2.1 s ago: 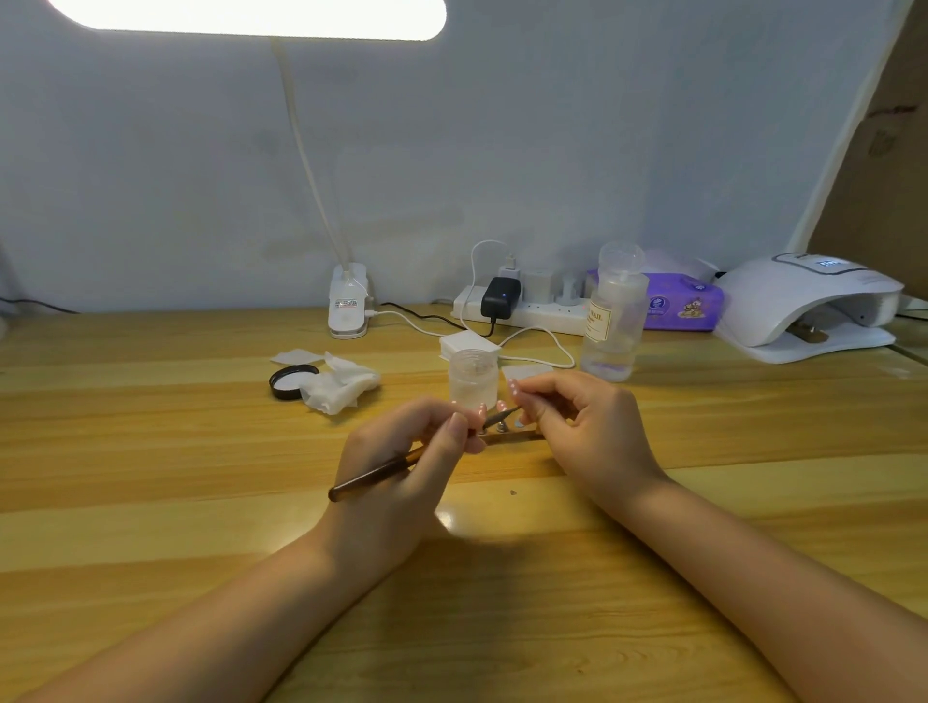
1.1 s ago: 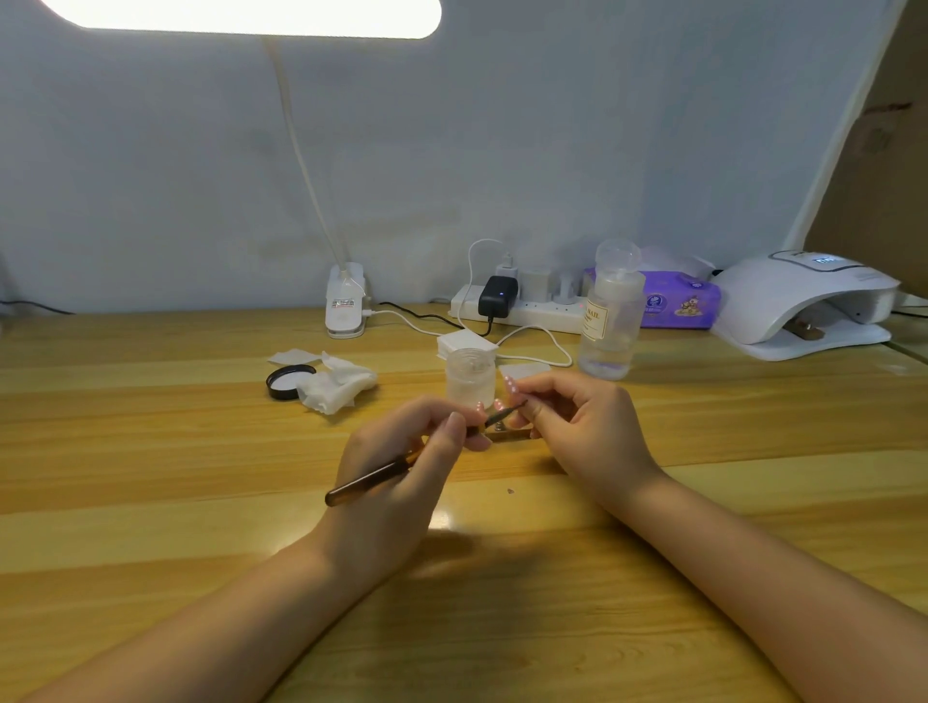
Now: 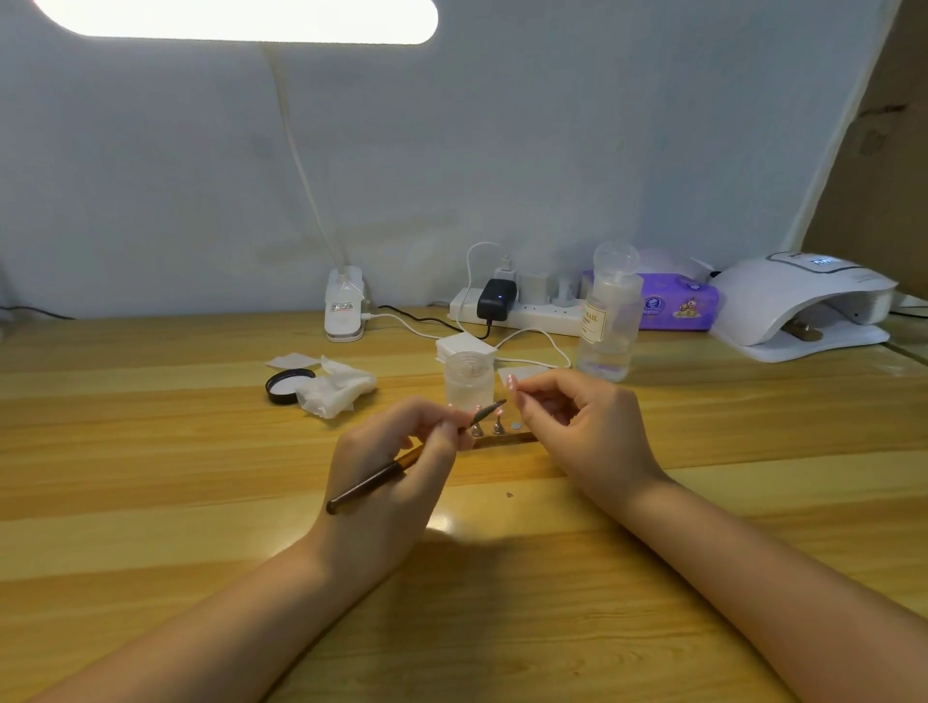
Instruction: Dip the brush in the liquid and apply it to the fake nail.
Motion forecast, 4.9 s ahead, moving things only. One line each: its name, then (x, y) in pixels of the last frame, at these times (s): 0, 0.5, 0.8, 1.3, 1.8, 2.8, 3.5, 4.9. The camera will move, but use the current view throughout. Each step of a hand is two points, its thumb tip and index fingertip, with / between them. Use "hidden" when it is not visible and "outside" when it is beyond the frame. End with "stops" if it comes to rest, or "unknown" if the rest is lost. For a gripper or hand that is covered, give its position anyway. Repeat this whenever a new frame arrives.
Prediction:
brown nail brush: (416, 454) (391, 345) (424, 295) (454, 316) (459, 325) (430, 287) (426, 293) (438, 450)
left hand: (453, 409)/(467, 417) (433, 333)/(439, 327) (446, 293)/(450, 310) (471, 311)/(464, 322) (476, 325)/(463, 332) (440, 274)/(440, 293) (442, 289)/(452, 304) (473, 425)/(485, 402)

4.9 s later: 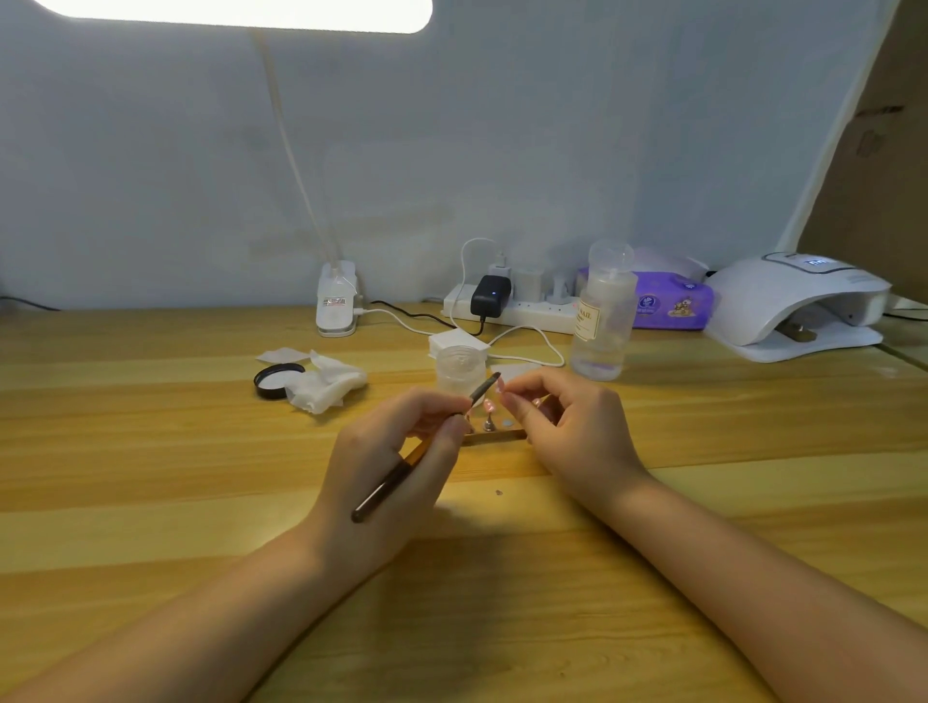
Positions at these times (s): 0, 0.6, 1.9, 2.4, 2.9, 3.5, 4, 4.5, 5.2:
brown nail brush: (426, 445) (427, 442) hidden hidden (425, 439) (426, 447) (424, 450) (415, 441) (407, 430)

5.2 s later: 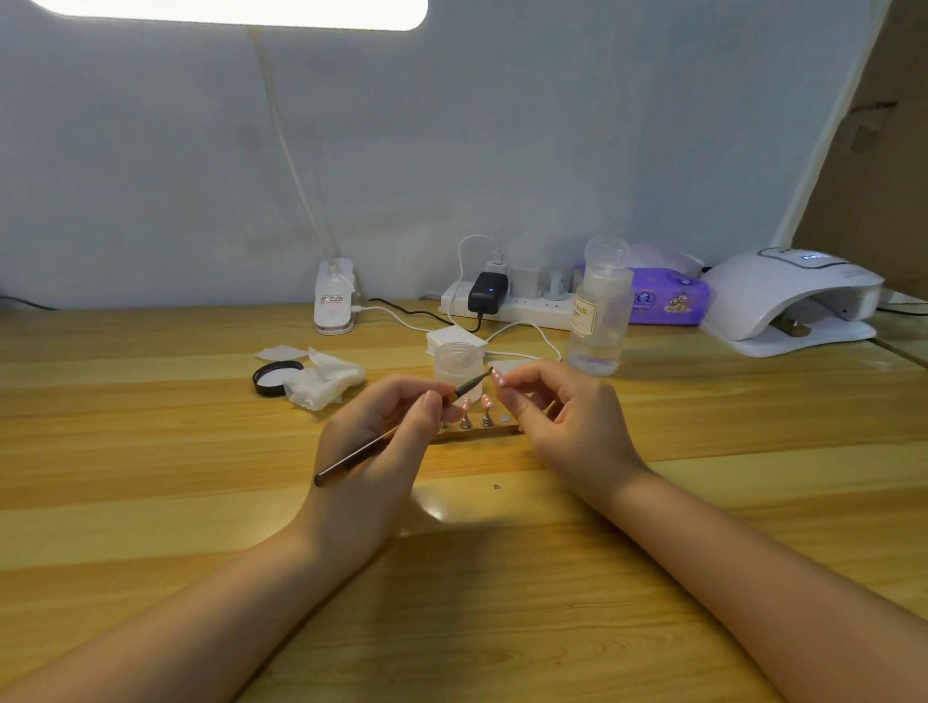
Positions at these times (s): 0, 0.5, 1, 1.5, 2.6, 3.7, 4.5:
pink fake nail on a metal peg: (499, 380) (498, 379) (496, 381) (498, 379) (498, 381) (508, 404) (507, 406)
left hand: (437, 402)/(456, 391) (442, 399)/(454, 392) (438, 406)/(453, 401) (447, 414)/(468, 404) (458, 411)/(472, 391) (439, 407)/(456, 395) (440, 405)/(450, 396)
right hand: (500, 391)/(493, 384) (501, 391)/(494, 381) (504, 390)/(497, 381) (506, 389)/(500, 382) (505, 392)/(499, 385) (494, 405)/(503, 412) (524, 409)/(524, 403)

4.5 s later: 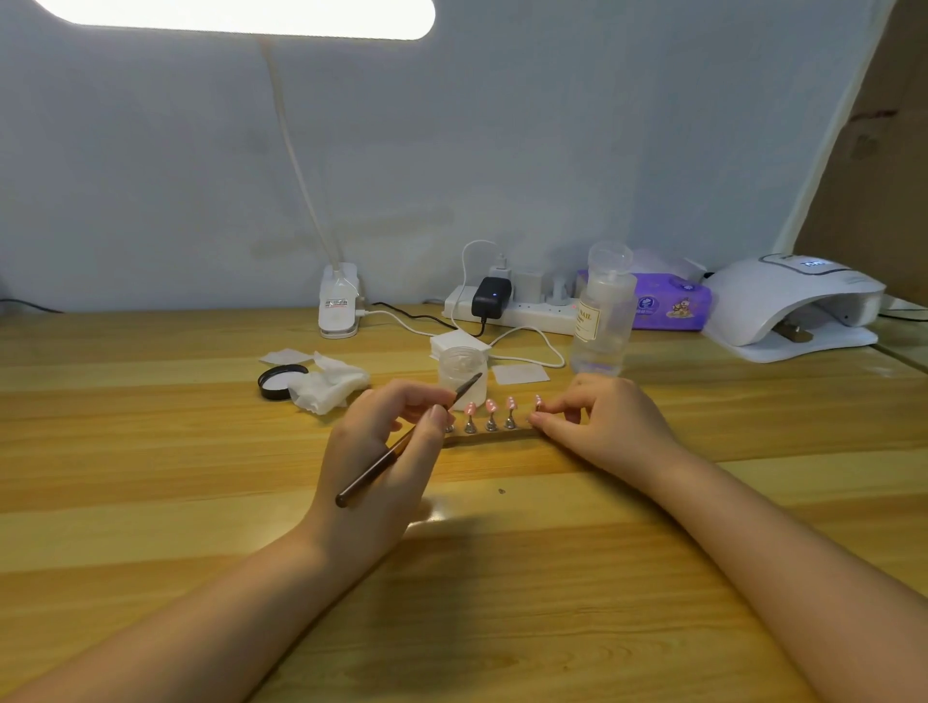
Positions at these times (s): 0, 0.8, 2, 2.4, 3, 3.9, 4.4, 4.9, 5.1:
brown nail brush: (409, 436) (425, 448) (424, 452) (425, 448) (417, 293) (448, 305) (432, 270) (410, 332) (416, 390)
pink fake nail on a metal peg: (538, 406) (527, 382) (511, 384) (521, 376) (530, 373) (526, 374) (527, 372) (522, 371) (517, 375)
left hand: (447, 409)/(456, 401) (458, 416)/(473, 397) (460, 422)/(480, 407) (465, 419)/(482, 411) (442, 288)/(444, 301) (465, 303)/(457, 315) (449, 263)/(448, 278) (456, 322)/(453, 322) (463, 373)/(470, 363)
right hand: (528, 413)/(528, 408) (527, 388)/(517, 379) (515, 391)/(506, 383) (525, 384)/(516, 373) (531, 380)/(526, 377) (528, 379)/(523, 379) (528, 378)/(526, 376) (524, 379)/(522, 379) (519, 386)/(515, 383)

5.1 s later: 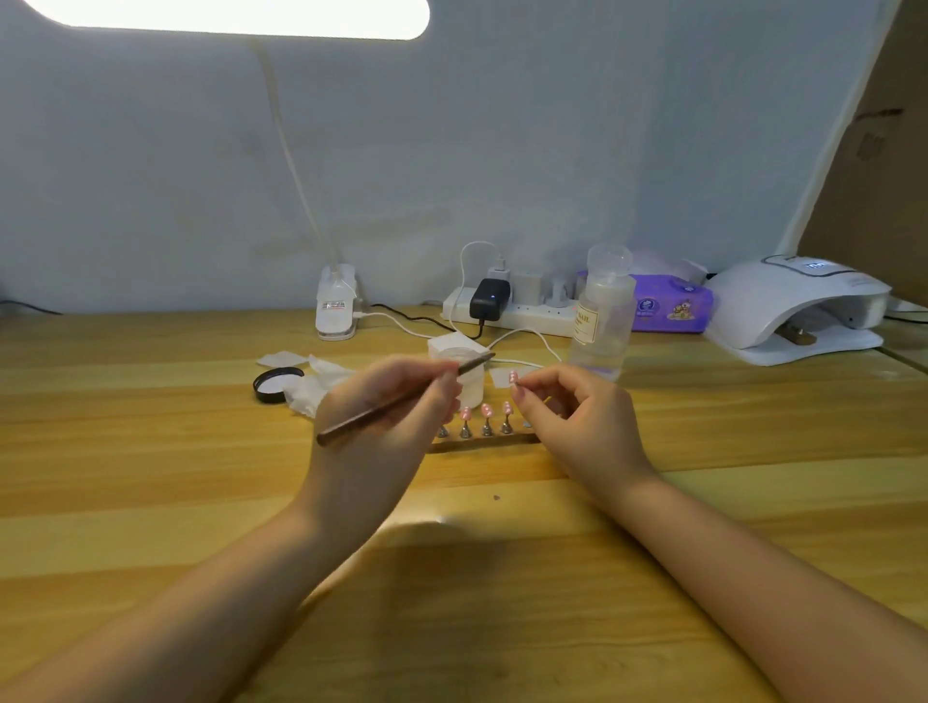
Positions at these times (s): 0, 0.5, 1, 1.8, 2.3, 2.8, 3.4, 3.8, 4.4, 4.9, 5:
brown nail brush: (407, 396) (430, 441) (425, 440) (414, 430) (417, 444) (423, 450) (429, 456) (425, 463) (418, 442) stops
left hand: (455, 379)/(463, 369) (465, 417)/(476, 397) (459, 408)/(475, 396) (447, 406)/(467, 399) (459, 408)/(488, 401) (459, 421)/(480, 415) (463, 422)/(483, 412) (460, 426)/(479, 423) (454, 408)/(476, 410) (456, 403)/(476, 395) (456, 401)/(486, 392)

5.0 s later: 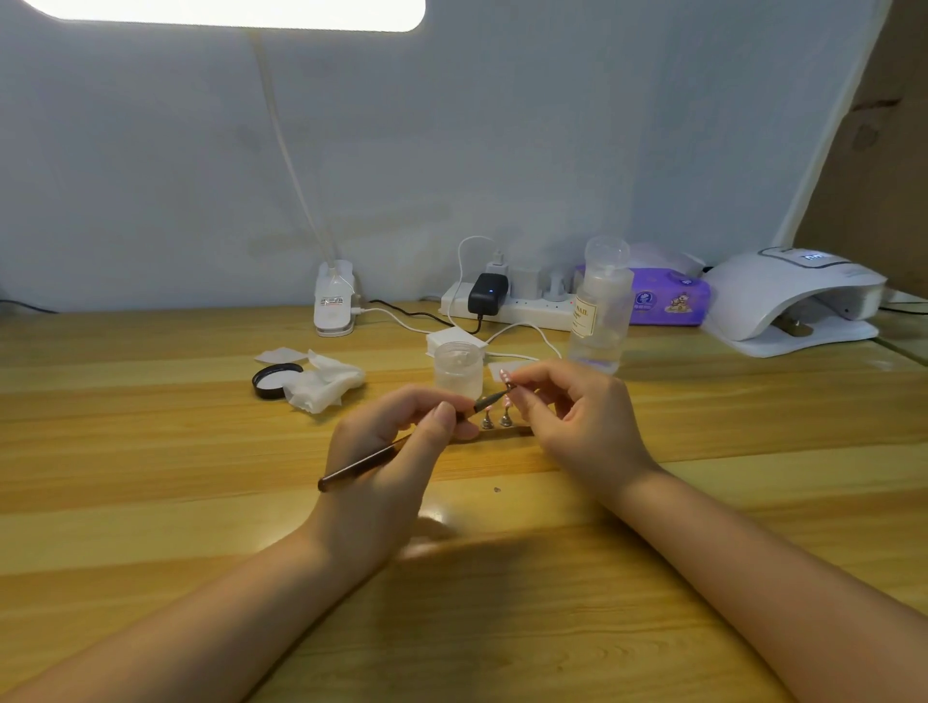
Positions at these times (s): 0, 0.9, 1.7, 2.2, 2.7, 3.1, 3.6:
left hand: (457, 391)/(487, 383) (453, 405)/(472, 397) (452, 406)/(473, 398) (447, 406)/(472, 401) (445, 399)/(467, 393) (445, 407)/(470, 399) (450, 400)/(473, 387)

